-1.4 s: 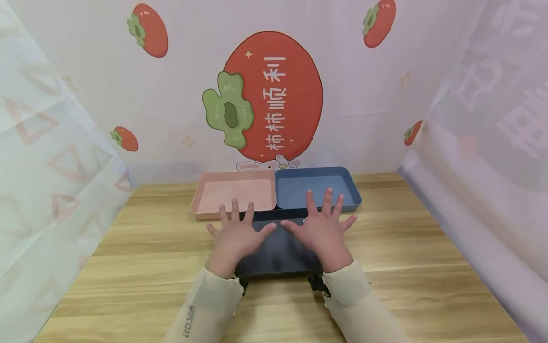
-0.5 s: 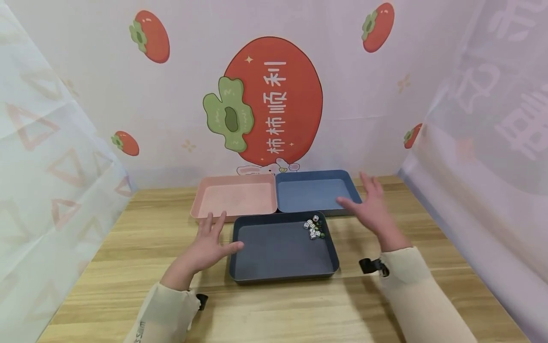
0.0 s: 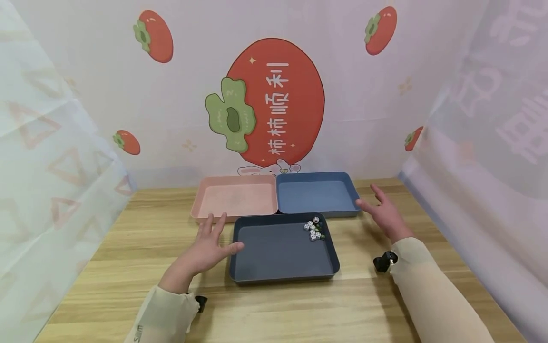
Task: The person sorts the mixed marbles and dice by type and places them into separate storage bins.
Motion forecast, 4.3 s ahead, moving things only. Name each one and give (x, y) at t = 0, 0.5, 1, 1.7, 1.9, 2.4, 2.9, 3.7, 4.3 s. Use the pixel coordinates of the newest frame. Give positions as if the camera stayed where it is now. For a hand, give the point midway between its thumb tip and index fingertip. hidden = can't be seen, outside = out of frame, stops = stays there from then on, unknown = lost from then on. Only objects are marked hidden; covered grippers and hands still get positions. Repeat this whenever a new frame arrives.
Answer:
right hand: (366, 192) (357, 200) stops

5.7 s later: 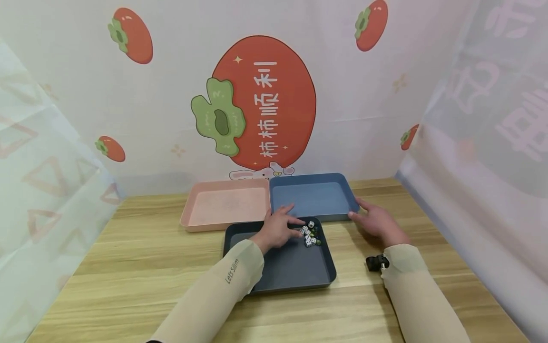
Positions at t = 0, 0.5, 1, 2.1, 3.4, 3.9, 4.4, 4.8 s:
small white die: (302, 233) (302, 233) (299, 237) (302, 231) (231, 186) (225, 204) stops
left hand: (304, 230) (302, 235) (300, 238) (302, 234) (230, 187) (223, 181) (223, 180) (250, 176)

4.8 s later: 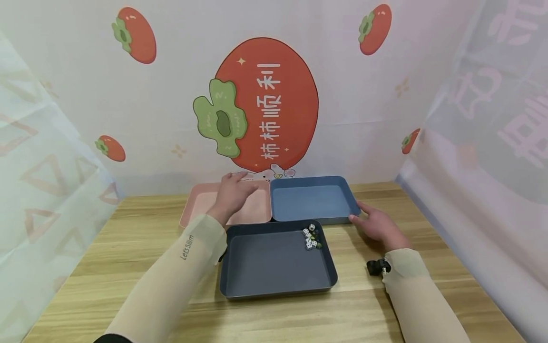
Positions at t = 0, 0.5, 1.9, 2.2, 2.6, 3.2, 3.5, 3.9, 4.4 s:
small white die: (309, 246) (309, 246) hidden (306, 248) (302, 248) (300, 246) (299, 246) (299, 246) (300, 232)
left hand: (251, 178) (289, 192) (309, 249) (305, 250) (301, 248) (301, 248) (300, 248) (299, 247) (301, 234)

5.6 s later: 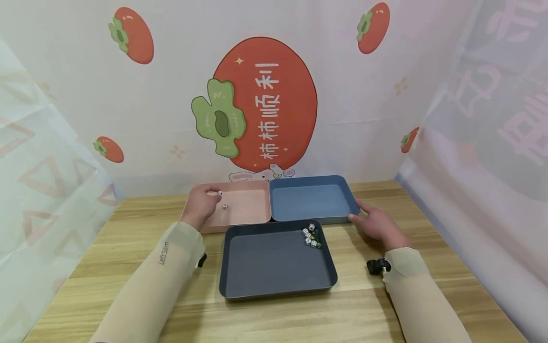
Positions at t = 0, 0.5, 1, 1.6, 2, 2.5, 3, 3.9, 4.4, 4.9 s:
small white die: (220, 193) (219, 193) (224, 213) stops
left hand: (219, 192) (217, 192) (219, 190) (225, 189) (262, 182) (304, 218) (308, 245) (302, 248) stops

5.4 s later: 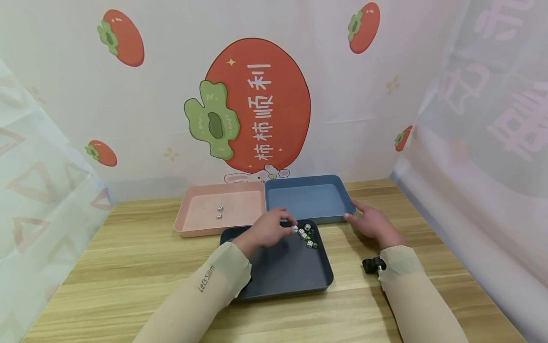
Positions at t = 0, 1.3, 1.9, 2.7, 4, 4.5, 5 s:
small white die: (295, 229) (220, 187) (206, 192) (220, 224) hidden hidden hidden
left hand: (296, 231) (220, 188) (204, 191) (203, 192) (292, 209) (308, 237) (309, 246)

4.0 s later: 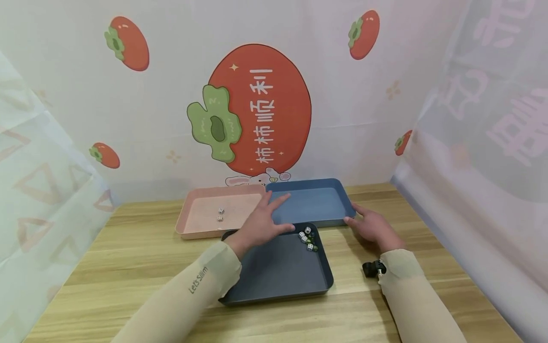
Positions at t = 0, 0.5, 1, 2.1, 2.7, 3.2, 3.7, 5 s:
small white die: (310, 247) (310, 247) (310, 247) (303, 247) (302, 249) (306, 241) (279, 213) hidden
left hand: (292, 211) (308, 240) (309, 248) (306, 253) (302, 250) (307, 242) (279, 215) (203, 190)

